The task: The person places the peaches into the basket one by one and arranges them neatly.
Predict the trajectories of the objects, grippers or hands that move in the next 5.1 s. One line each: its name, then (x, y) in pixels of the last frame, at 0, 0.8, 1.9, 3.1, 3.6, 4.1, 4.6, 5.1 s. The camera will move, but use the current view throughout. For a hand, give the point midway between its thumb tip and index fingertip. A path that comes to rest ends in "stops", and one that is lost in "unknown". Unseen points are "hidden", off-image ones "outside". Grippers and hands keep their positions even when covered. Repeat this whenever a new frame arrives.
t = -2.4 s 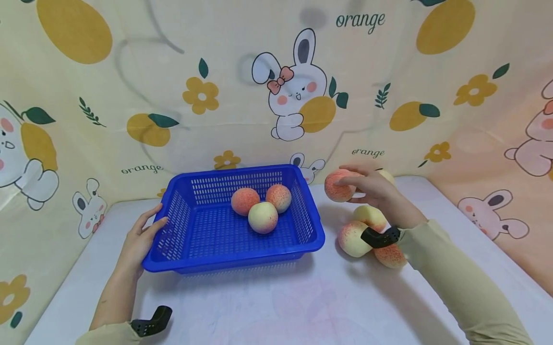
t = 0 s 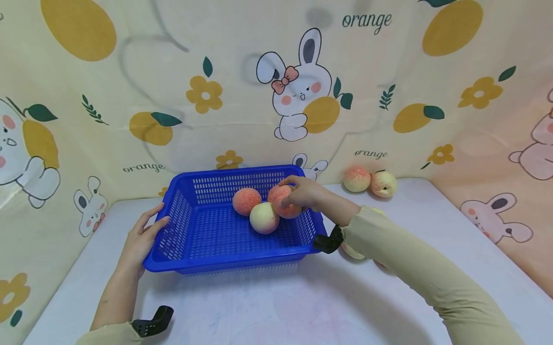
pink and yellow peach: (287, 202) (276, 224) (277, 239) stops
right hand: (284, 196) (285, 203) (307, 193) (356, 196) (365, 197) (372, 201) (374, 211) (373, 212)

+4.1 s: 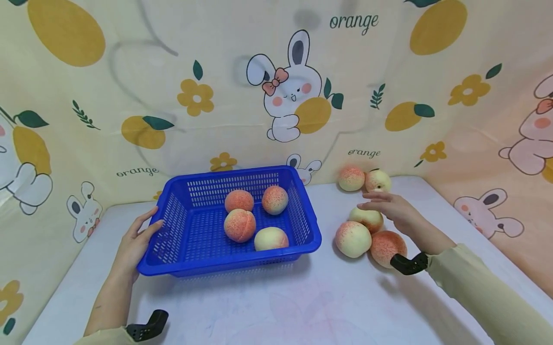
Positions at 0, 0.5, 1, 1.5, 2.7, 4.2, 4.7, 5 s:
pink and yellow peach: (366, 218) (366, 218) (366, 218) (367, 210) (345, 191) (282, 192) (273, 200) (273, 208)
right hand: (366, 200) (368, 210) (367, 211) (369, 201) (346, 183) (284, 184) (276, 193) (272, 203)

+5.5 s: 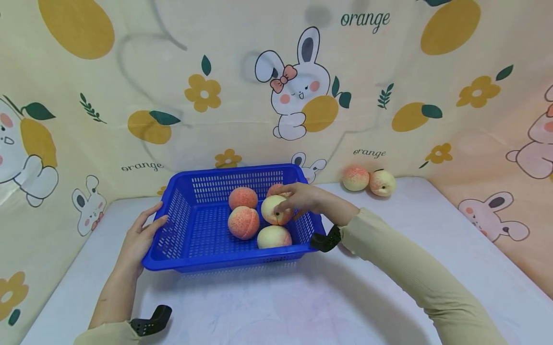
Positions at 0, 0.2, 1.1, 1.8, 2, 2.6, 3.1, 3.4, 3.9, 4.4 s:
pink and yellow peach: (348, 248) (348, 248) (348, 248) (348, 248) (348, 248) (348, 248) (348, 248) (348, 248) (372, 238) (365, 230)
right hand: (277, 204) (279, 202) (298, 190) (340, 189) (345, 191) (355, 201) (355, 209) (355, 217) (357, 230) (352, 221)

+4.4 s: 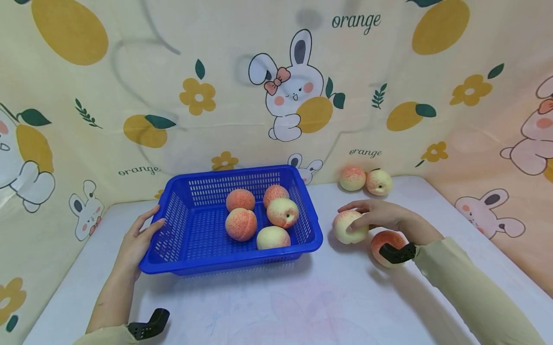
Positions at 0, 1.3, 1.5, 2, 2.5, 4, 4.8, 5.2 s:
pink and yellow peach: (350, 227) (297, 181) (289, 184) (279, 193) (264, 192) (219, 203) (205, 198) (202, 196)
right hand: (349, 220) (301, 171) (293, 174) (281, 184) (266, 184) (222, 196) (209, 191) (204, 189)

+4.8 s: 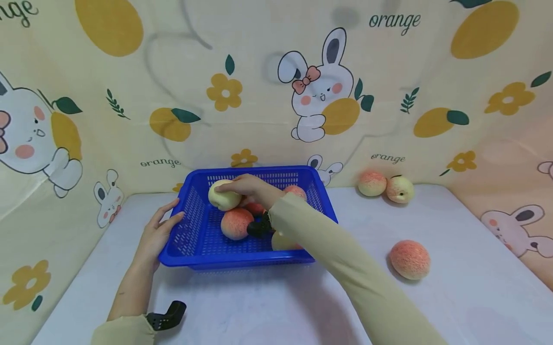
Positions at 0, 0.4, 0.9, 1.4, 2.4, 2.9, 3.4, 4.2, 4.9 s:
pink and yellow peach: (225, 195) (221, 192) (218, 205) (215, 213) stops
right hand: (228, 188) (223, 186) (226, 195) (230, 190) (256, 181) (282, 175) (316, 161) (360, 148) (385, 151)

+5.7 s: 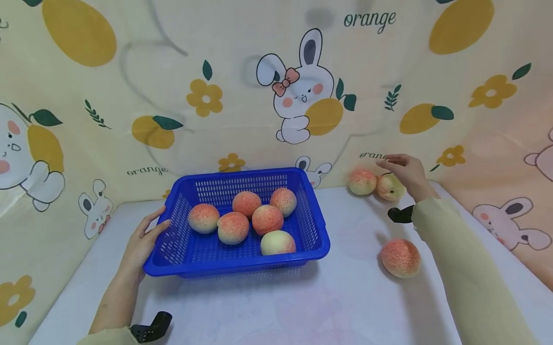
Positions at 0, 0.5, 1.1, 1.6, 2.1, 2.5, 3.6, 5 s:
pink and yellow peach: (391, 187) (391, 187) (390, 187) (391, 188) (395, 184) (389, 181) (370, 190) (336, 195)
right hand: (387, 159) (392, 161) (395, 170) (389, 176) (396, 173) (388, 169) (371, 180) (340, 186)

